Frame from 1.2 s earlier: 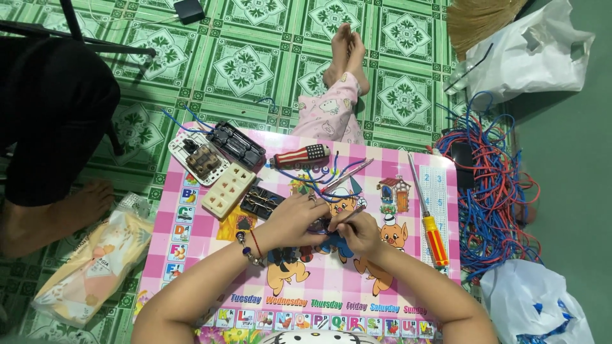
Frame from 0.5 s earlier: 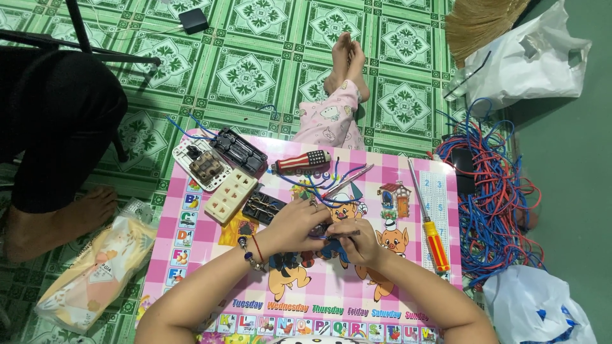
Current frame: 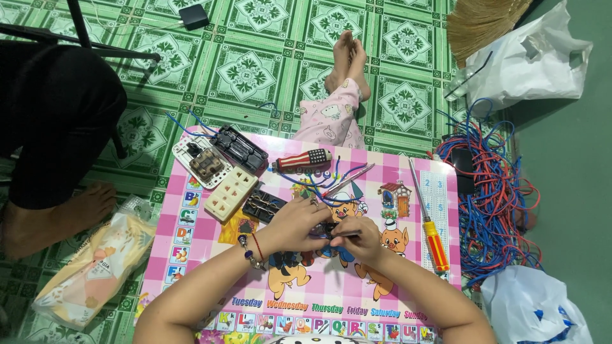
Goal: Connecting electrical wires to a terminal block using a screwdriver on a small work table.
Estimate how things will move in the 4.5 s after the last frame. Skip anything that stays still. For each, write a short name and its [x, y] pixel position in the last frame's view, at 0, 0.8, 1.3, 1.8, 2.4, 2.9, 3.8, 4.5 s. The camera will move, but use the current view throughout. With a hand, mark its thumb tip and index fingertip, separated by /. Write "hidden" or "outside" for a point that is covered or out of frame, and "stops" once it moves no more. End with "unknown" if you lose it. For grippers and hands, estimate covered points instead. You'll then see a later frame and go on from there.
left hand: [327, 242]/[332, 215] [323, 242]/[330, 214] [323, 240]/[331, 212] [347, 243]/[357, 235] [352, 242]/[365, 232] [350, 238]/[370, 233] [351, 230]/[363, 219] [354, 233]/[366, 226]
right hand: [331, 238]/[336, 233] [338, 235]/[333, 234] [333, 236]/[335, 234] [339, 241]/[332, 233] [338, 242]/[337, 242] [339, 230]/[337, 234] stops

